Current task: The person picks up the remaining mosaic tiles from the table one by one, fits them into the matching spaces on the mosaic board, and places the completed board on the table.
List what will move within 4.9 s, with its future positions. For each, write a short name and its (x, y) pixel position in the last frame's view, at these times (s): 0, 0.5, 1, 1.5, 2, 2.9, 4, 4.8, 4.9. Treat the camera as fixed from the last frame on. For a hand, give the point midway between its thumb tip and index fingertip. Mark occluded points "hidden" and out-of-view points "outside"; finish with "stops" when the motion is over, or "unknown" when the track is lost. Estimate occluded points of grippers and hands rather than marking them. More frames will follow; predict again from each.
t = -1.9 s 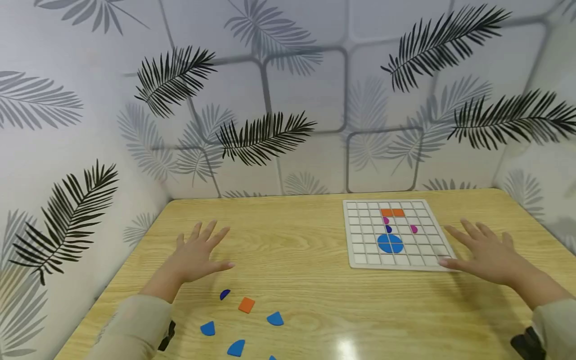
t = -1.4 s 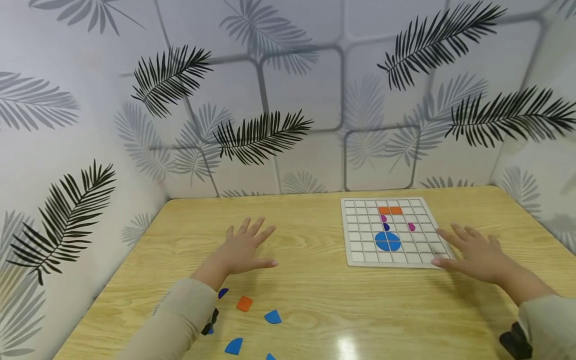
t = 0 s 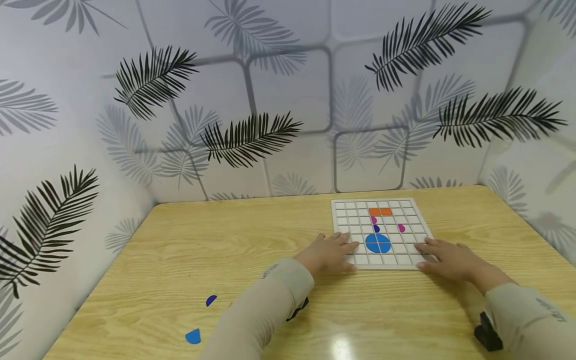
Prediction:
white grid mosaic board: (383, 233) (383, 233) (382, 234) (376, 236) (366, 238) (340, 247) (333, 251) stops
right hand: (406, 249) (406, 250) (405, 251) (400, 254) (391, 255) (367, 266) (376, 270) stops

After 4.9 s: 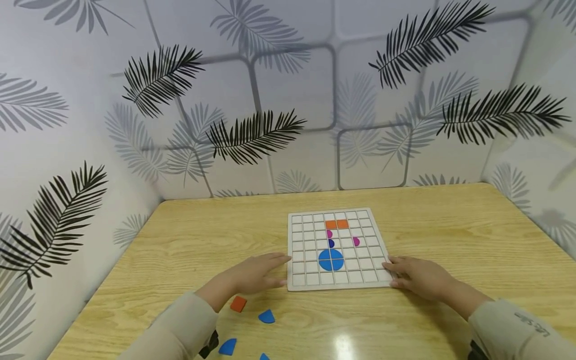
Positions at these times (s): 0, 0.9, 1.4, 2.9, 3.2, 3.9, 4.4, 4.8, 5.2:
blue quarter-circle tile: (199, 328) (199, 328) (199, 328) (200, 328) (201, 328) (204, 330) (222, 312) (245, 297) (264, 286)
left hand: (290, 262) (249, 270) (231, 283) (213, 317) (213, 317) (214, 314) (229, 299) (249, 285) (268, 275)

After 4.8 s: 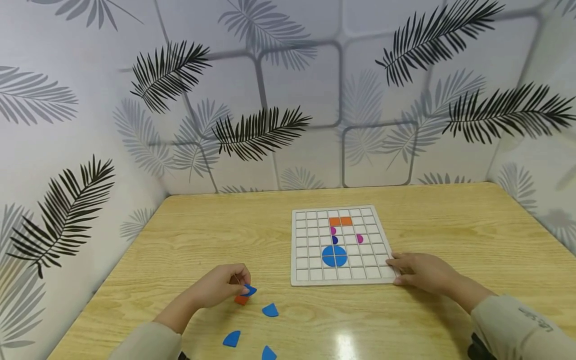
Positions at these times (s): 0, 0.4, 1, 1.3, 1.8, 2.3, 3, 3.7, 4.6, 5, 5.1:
blue quarter-circle tile: (249, 291) (269, 281) (302, 265) (319, 261) (344, 254) (362, 253) (371, 255) stops
left hand: (254, 280) (272, 270) (302, 257) (318, 252) (341, 246) (356, 244) (364, 248) stops

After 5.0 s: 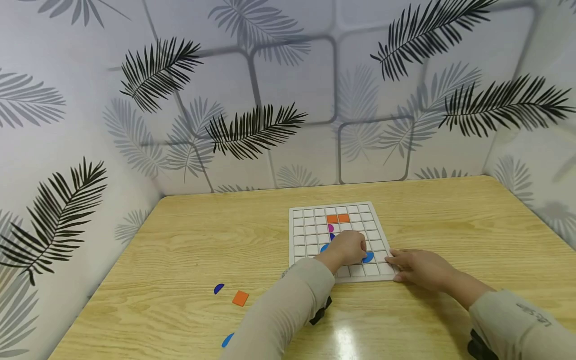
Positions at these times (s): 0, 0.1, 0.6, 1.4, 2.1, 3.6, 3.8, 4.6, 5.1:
left hand: (361, 249) (362, 249) (364, 250) (358, 242) (334, 255) (255, 311) (248, 318) (243, 326) (243, 327)

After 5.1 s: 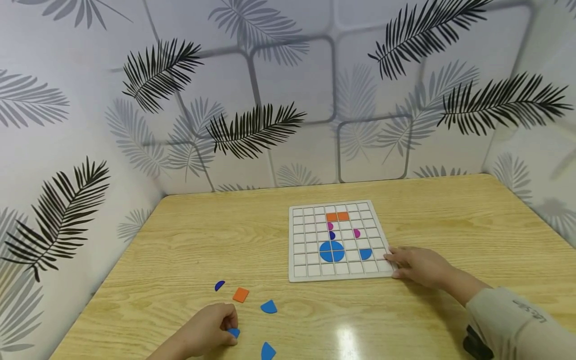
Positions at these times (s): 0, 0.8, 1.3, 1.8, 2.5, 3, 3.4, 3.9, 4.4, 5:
blue quarter-circle tile: (233, 334) (241, 313) (266, 282) (297, 270) (328, 258) (345, 254) (353, 254) stops
left hand: (243, 323) (251, 296) (273, 268) (299, 260) (327, 247) (341, 243) (348, 244) stops

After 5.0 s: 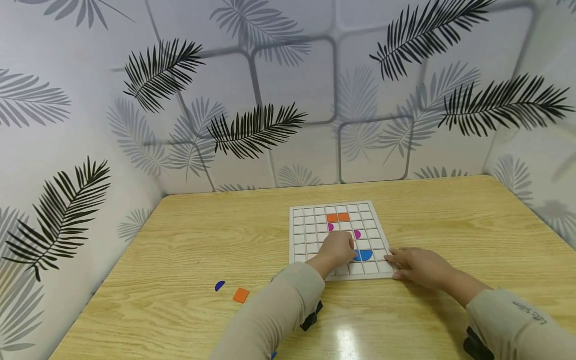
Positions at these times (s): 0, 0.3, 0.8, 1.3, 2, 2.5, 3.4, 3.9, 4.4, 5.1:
left hand: (351, 248) (350, 248) (351, 248) (346, 243) (336, 251) (320, 267) (288, 313) (280, 334) (277, 338) (272, 340)

